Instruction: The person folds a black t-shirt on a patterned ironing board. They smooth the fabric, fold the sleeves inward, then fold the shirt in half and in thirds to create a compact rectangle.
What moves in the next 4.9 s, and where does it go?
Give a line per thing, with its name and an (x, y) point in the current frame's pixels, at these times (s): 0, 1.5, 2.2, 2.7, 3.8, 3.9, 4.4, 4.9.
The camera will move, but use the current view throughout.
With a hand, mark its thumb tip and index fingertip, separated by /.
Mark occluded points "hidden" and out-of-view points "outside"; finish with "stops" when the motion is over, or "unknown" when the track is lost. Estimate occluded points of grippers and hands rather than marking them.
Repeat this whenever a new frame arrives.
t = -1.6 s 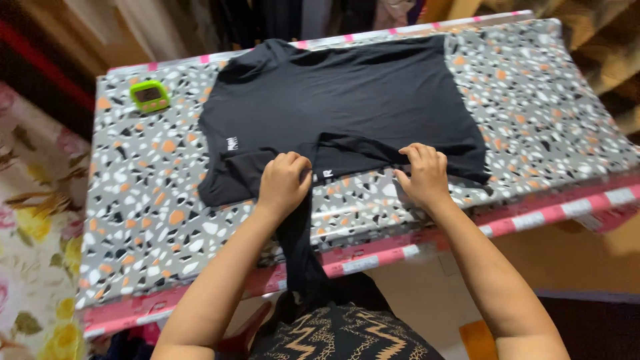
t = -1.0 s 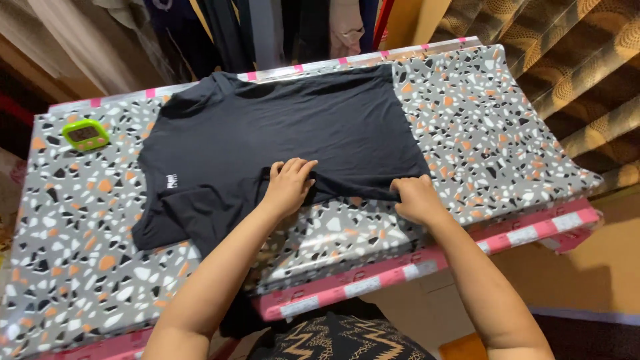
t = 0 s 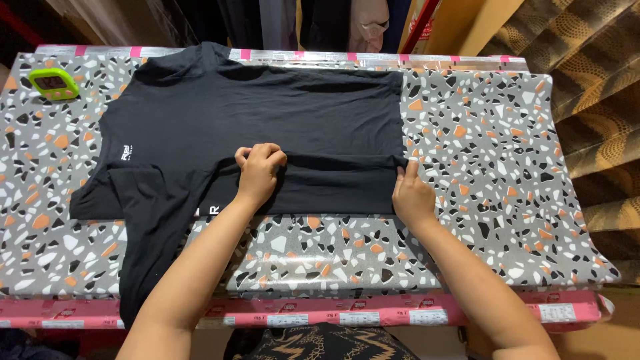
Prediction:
left hand: (275, 161)/(283, 161) (277, 161)/(288, 159) (305, 192)/(298, 162) (262, 187)/(252, 160) (325, 177)/(323, 159) (326, 177)/(321, 157) (327, 177)/(320, 151) (311, 184)/(312, 161)
right hand: (397, 170)/(405, 171) (401, 181)/(402, 153) (326, 187)/(316, 170) (356, 168)/(351, 158) (352, 152)/(354, 151) (352, 152)/(354, 152) (357, 153)/(368, 154) (324, 187)/(315, 165)

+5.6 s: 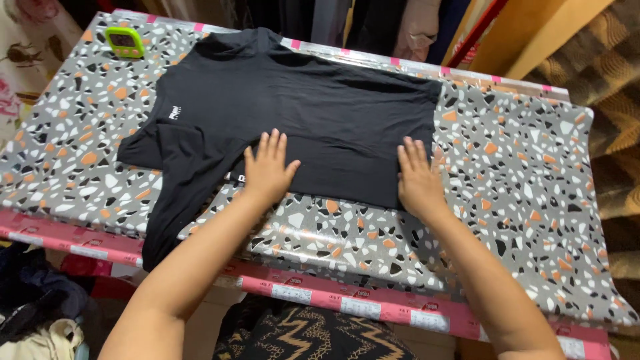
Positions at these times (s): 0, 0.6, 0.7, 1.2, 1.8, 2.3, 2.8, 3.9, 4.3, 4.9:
black long-sleeved t-shirt: (295, 118) (279, 125) (265, 130) (230, 148) (200, 148) (232, 125) (275, 114) (277, 120) (278, 122) (265, 120)
left hand: (297, 164)/(286, 138) (236, 200)/(239, 182) (200, 205)/(207, 194) (147, 276)/(142, 276) (159, 280)/(159, 273) (167, 178)/(161, 148) (197, 143)/(190, 124) (161, 154)/(169, 151) (167, 155)/(167, 147) (159, 158)/(158, 146)
right hand: (396, 177)/(397, 150) (319, 188)/(315, 159) (305, 196)/(302, 171) (168, 281)/(180, 272) (176, 291)/(175, 270) (219, 164)/(227, 152) (284, 45)/(286, 35) (367, 174)/(366, 172) (290, 134)/(298, 132) (282, 160)/(291, 166)

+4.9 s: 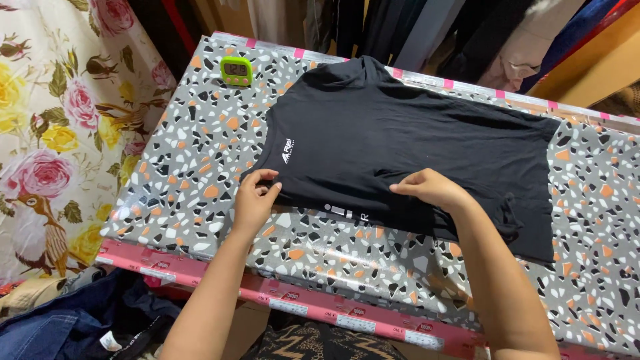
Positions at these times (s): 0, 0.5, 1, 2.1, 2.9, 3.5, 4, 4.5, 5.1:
black long-sleeved t-shirt: (400, 155) (400, 154) (398, 152) (394, 159) (419, 168) (427, 159) (426, 159) (409, 154) (395, 151)
left hand: (278, 188)/(276, 176) (275, 182)/(279, 172) (273, 184)/(276, 174) (309, 200)/(311, 193) (387, 258)/(388, 251) (449, 204)/(459, 196) (459, 193)/(463, 186) (429, 170)/(414, 172) (393, 156)/(392, 151)
right hand: (397, 190)/(402, 195) (386, 163)/(387, 166) (385, 163)/(385, 163) (396, 186)/(398, 183) (474, 261)/(479, 254) (502, 228)/(509, 225) (531, 226)/(532, 212) (544, 204)/(542, 202) (528, 210)/(540, 214)

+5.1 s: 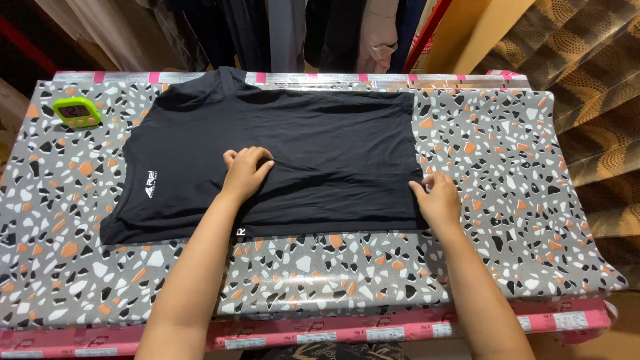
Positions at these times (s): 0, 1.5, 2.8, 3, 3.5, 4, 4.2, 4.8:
black long-sleeved t-shirt: (268, 160) (272, 159) (271, 163) (271, 161) (269, 161) (281, 158) (278, 159) (277, 162)
left hand: (272, 164)/(271, 159) (276, 158)/(269, 160) (326, 183)/(333, 169) (338, 193)/(338, 169) (340, 194)/(339, 166) (319, 191)/(319, 178) (301, 201)/(305, 177) (282, 238)/(286, 210)
right hand: (412, 187)/(425, 188) (435, 175)/(441, 178) (350, 191)/(347, 172) (342, 199)/(341, 172) (389, 191)/(408, 167) (326, 189)/(321, 168) (322, 185)/(320, 169) (261, 158)/(264, 156)

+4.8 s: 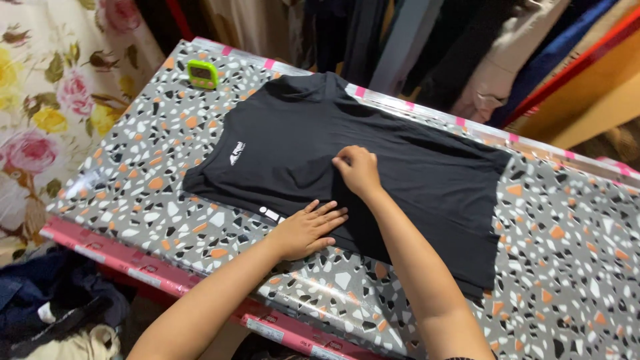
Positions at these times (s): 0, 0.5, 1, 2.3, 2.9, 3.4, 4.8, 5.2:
black long-sleeved t-shirt: (352, 170) (347, 181) (352, 182) (352, 183) (351, 182) (354, 184) (351, 180) (350, 180)
left hand: (333, 242)/(345, 218) (321, 224)/(332, 204) (241, 189)/(234, 191) (246, 193)/(238, 176) (241, 196)/(218, 163) (251, 193)/(231, 168) (324, 209)/(323, 198) (323, 208)/(324, 199)
right hand: (336, 161)/(340, 160) (332, 161)/(339, 160) (327, 169)/(322, 156) (320, 161)/(319, 135) (323, 157)/(315, 154) (328, 164)/(330, 153) (312, 171)/(297, 163) (312, 175)/(296, 166)

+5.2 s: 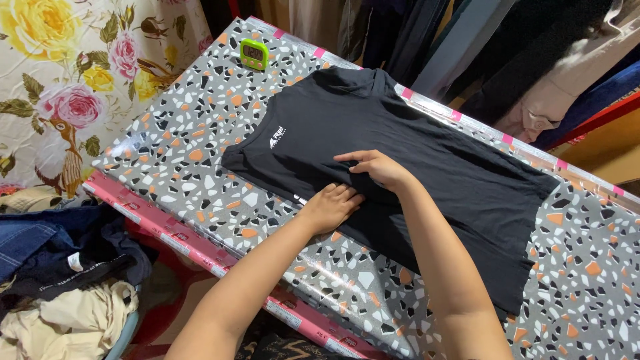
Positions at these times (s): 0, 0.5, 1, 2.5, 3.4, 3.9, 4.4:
black long-sleeved t-shirt: (390, 182) (392, 184) (389, 184) (386, 168) (383, 173) (390, 176) (391, 170)
left hand: (358, 206)/(360, 197) (360, 207)/(359, 189) (272, 159)/(275, 152) (288, 187)/(286, 181) (247, 176)/(251, 173) (364, 176)/(373, 166) (381, 172)/(385, 167)
right hand: (353, 172)/(339, 159) (359, 149)/(363, 125) (359, 159)/(360, 152) (338, 202)/(341, 200) (341, 235)/(344, 231) (347, 199)/(360, 176) (362, 217)/(363, 213)

